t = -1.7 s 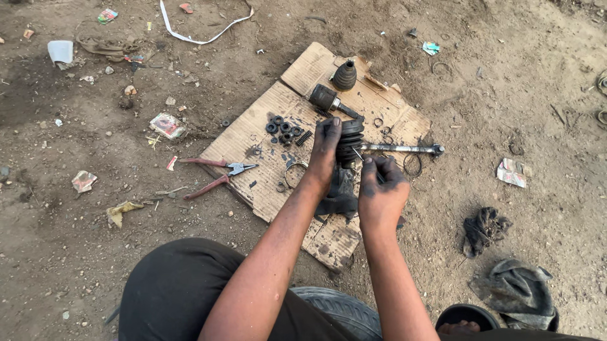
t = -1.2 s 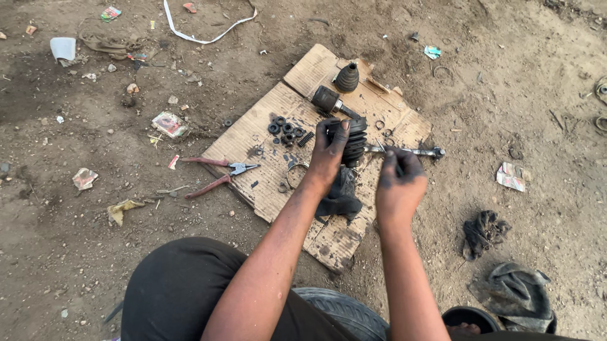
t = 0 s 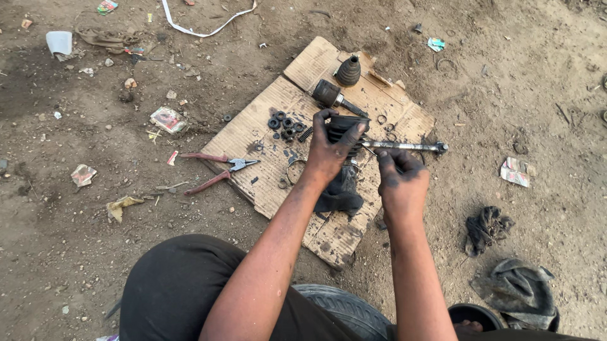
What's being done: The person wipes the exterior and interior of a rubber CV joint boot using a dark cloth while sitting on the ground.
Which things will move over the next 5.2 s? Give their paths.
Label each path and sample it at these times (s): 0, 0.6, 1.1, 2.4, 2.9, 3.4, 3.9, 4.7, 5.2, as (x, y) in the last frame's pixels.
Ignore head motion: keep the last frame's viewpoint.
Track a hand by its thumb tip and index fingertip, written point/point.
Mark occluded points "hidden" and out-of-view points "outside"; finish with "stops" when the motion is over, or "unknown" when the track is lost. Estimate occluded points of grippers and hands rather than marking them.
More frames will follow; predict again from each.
black ribbed rubber CV boot: (345, 135) (352, 136) (349, 135) (347, 133) (353, 133) (359, 135) (352, 135) (356, 141) (362, 146)
thin green-handled screwdriver: (378, 154) (376, 159) (366, 160) hidden (372, 157) (378, 156) (376, 156) (386, 157) (386, 159)
left hand: (361, 129)/(331, 111) (370, 136)/(338, 112) (368, 131)/(334, 109) (364, 132)/(335, 115) (368, 136)/(339, 115) (376, 143)/(348, 118) (364, 137)/(333, 116) (346, 118)/(356, 120) (359, 125)/(359, 122)
right hand: (382, 153)/(378, 155) (377, 155)/(371, 162) (372, 156)/(368, 161) (364, 158)/(366, 162) (376, 156)/(373, 159) (384, 156)/(379, 162) (383, 155)/(378, 158) (398, 154)/(395, 158) (396, 155)/(395, 161)

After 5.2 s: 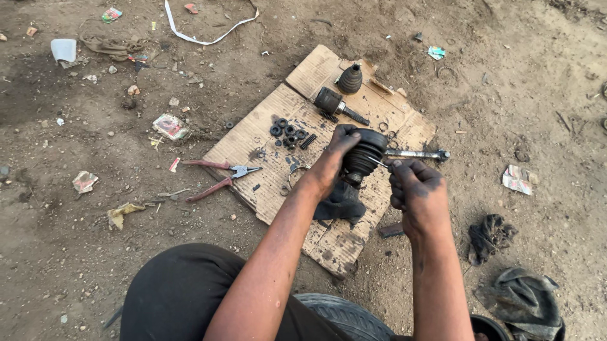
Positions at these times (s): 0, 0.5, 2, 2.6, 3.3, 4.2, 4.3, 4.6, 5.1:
black ribbed rubber CV boot: (362, 154) (367, 159) (370, 154) (368, 153) (355, 144) (356, 148) (350, 145) (356, 145) (347, 142)
thin green-handled screwdriver: (386, 167) (385, 170) (390, 171) (383, 171) (391, 170) (365, 167) (379, 163) (378, 165) (373, 163)
left hand: (359, 134)/(359, 131) (372, 151)/(366, 139) (369, 145)/(365, 127) (371, 148)/(368, 129) (339, 125)/(355, 116) (341, 119)/(370, 129) (335, 120)/(360, 126) (337, 120)/(364, 123) (323, 116)/(358, 126)
right hand: (396, 163)/(395, 170) (394, 164)/(392, 172) (403, 168)/(399, 175) (387, 169)/(383, 174) (404, 166)/(399, 173) (371, 167)/(369, 170) (388, 166)/(386, 174) (386, 169)/(386, 174) (379, 172)/(378, 171)

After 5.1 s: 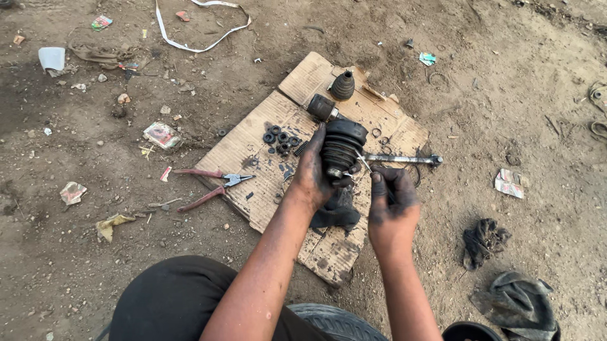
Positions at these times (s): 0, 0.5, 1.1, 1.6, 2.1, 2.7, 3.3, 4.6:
black ribbed rubber CV boot: (342, 148) (351, 149) (366, 151) (313, 134) (318, 137) (359, 156) (380, 176) (389, 152)
thin green-handled screwdriver: (369, 169) (365, 165) hidden hidden hidden hidden hidden (393, 218)
dark wiping cloth: (338, 213) (338, 213) (338, 213) (338, 213) (376, 198) (376, 180) (378, 216) (386, 201)
left hand: (319, 121)/(353, 131) (327, 127)/(355, 131) (345, 135)/(355, 126) (295, 120)/(297, 115) (298, 121)/(309, 117) (346, 133)/(358, 138) (370, 157)/(379, 178) (375, 136)/(370, 146)
right hand: (375, 177)/(374, 176) (363, 184)/(366, 172) (377, 179)/(383, 177) (367, 206)/(367, 196) (407, 182)/(413, 174) (381, 179)/(396, 143) (385, 194)/(384, 149) (391, 183)/(411, 117)

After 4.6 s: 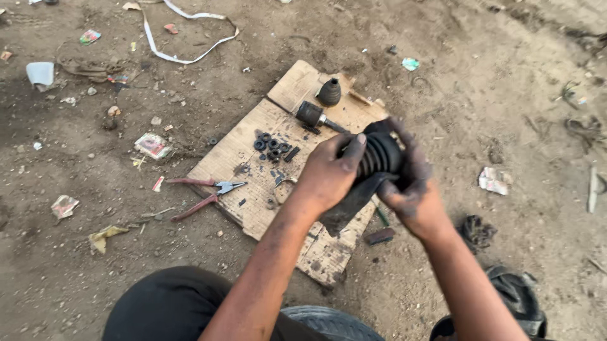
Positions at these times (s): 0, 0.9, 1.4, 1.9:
black ribbed rubber CV boot: (377, 153) (374, 152) (354, 142) (357, 166)
dark wiping cloth: (358, 197) (360, 198) (384, 177) (423, 170)
left hand: (363, 138)/(359, 148) (368, 144)/(357, 143) (320, 139)/(346, 131) (333, 140)/(352, 141)
right hand: (381, 183)/(397, 118) (381, 174)/(399, 111) (415, 164)/(429, 144) (472, 172)/(433, 147)

